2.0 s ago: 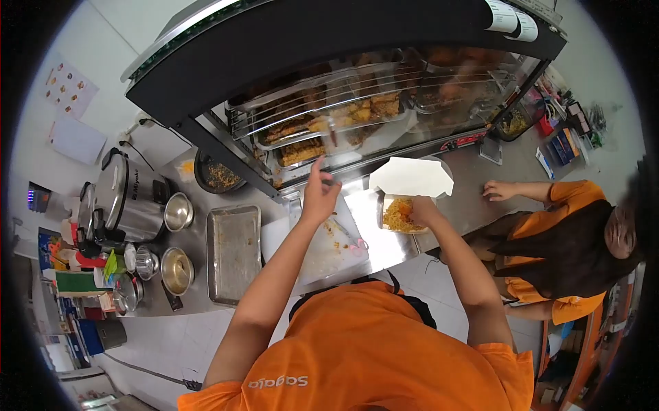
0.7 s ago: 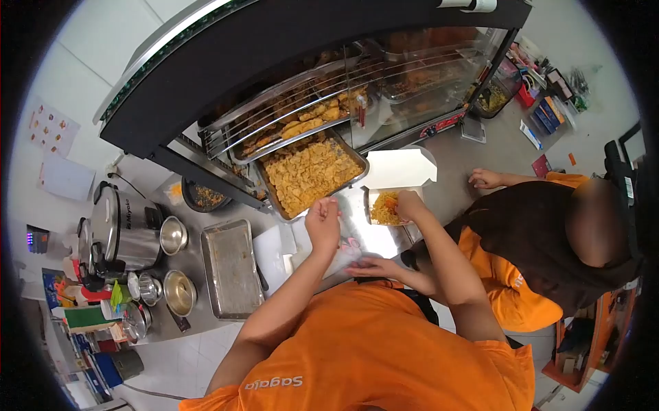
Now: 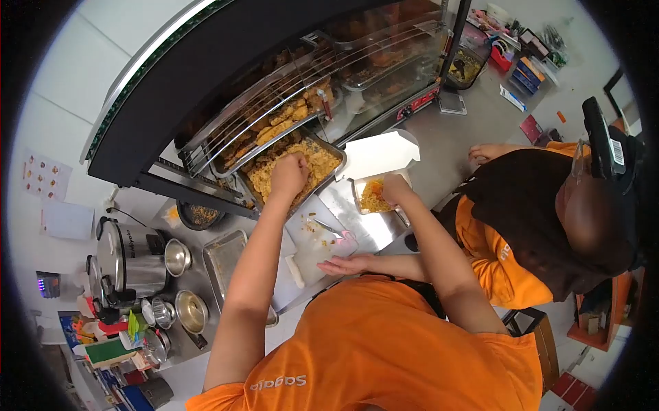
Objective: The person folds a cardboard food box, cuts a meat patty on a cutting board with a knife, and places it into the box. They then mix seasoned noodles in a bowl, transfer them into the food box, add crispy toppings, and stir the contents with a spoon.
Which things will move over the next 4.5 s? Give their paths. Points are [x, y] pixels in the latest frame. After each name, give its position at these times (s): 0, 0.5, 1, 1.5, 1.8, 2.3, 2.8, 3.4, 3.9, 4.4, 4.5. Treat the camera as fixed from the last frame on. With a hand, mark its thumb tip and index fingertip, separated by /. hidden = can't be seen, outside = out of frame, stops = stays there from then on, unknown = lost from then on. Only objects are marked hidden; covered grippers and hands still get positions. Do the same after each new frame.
crispy fried piece: hidden [461, 176] [478, 179] [469, 167] [471, 167] [443, 156] stops
orange seasoning sachet: [378, 190] hidden hidden hidden hidden hidden hidden [346, 193] [258, 292] [164, 226] [158, 229]
left hand: [303, 167]/[304, 163] [447, 188]/[443, 185] [455, 190]/[451, 189] [450, 179]/[443, 179] [453, 181]/[446, 179] [296, 218]/[303, 216] [270, 196]/[280, 191] [239, 302]/[242, 295] [262, 354]/[262, 355] [256, 386]/[254, 387] [262, 394]/[261, 394]
right hand: [391, 200]/[391, 192] [383, 198]/[384, 197] [393, 195]/[391, 199] [393, 194]/[392, 199] [392, 191]/[393, 196] [386, 185]/[390, 187] [387, 182]/[391, 184] [359, 186]/[360, 189] [267, 291]/[269, 290] [168, 224]/[172, 225] [168, 231]/[171, 233]

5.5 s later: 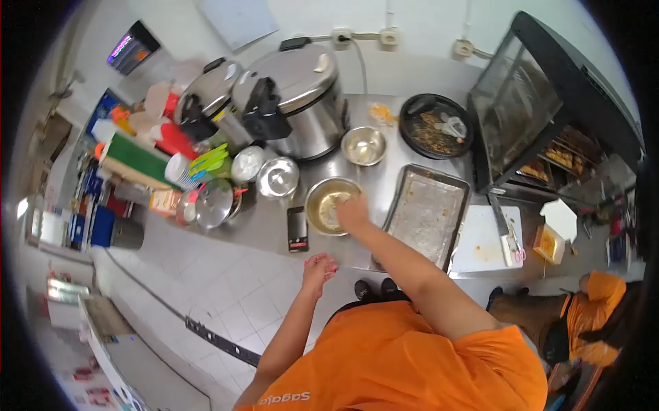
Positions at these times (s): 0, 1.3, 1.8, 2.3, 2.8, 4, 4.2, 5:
metal spoon: [336, 203] [558, 246] [555, 250] [554, 254] [558, 248] [561, 247] [555, 244] [549, 249]
left hand: [328, 258]/[327, 255] [533, 235]/[530, 224] [541, 247]/[540, 250] [542, 251]/[538, 244] stops
right hand: [341, 210]/[340, 202] [563, 260]/[564, 260] [562, 257]/[563, 256] [562, 260]/[561, 261] [563, 256]/[561, 256] [568, 254]/[565, 255] [563, 253]/[561, 253] [558, 257]/[557, 258]

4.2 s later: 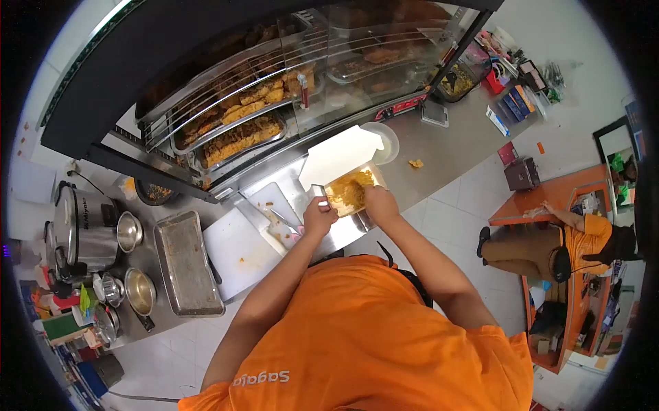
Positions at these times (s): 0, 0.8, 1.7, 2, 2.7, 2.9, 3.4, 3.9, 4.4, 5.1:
metal spoon: [357, 187] [351, 198] [378, 183] [366, 195] [358, 198] [369, 205] [373, 185] [377, 194] [378, 183] [362, 194]
right hand: [369, 196]/[370, 196] [365, 204]/[367, 204] [385, 194]/[386, 193] [370, 194]/[371, 199] [363, 208]/[365, 208] [375, 208]/[376, 208] [382, 198]/[382, 199] [385, 198]/[386, 198] [380, 189]/[384, 190] [374, 202]/[375, 201]

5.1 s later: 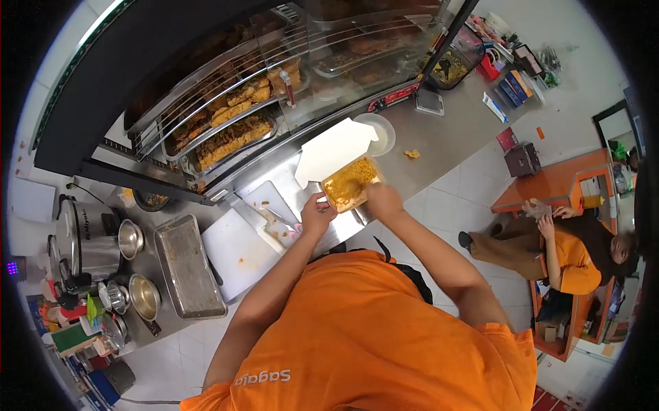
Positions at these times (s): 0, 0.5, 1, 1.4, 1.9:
metal spoon: [357, 188] [373, 172] [366, 187] [357, 192] [372, 176]
left hand: [334, 207]/[325, 194] [336, 209]/[327, 196] [337, 208]/[327, 196] [339, 206]/[330, 193] [338, 192]/[332, 189]
right hand: [369, 196]/[371, 195] [380, 181]/[381, 182] [373, 195]/[372, 192] [371, 198]/[372, 197] [394, 195]/[394, 194]

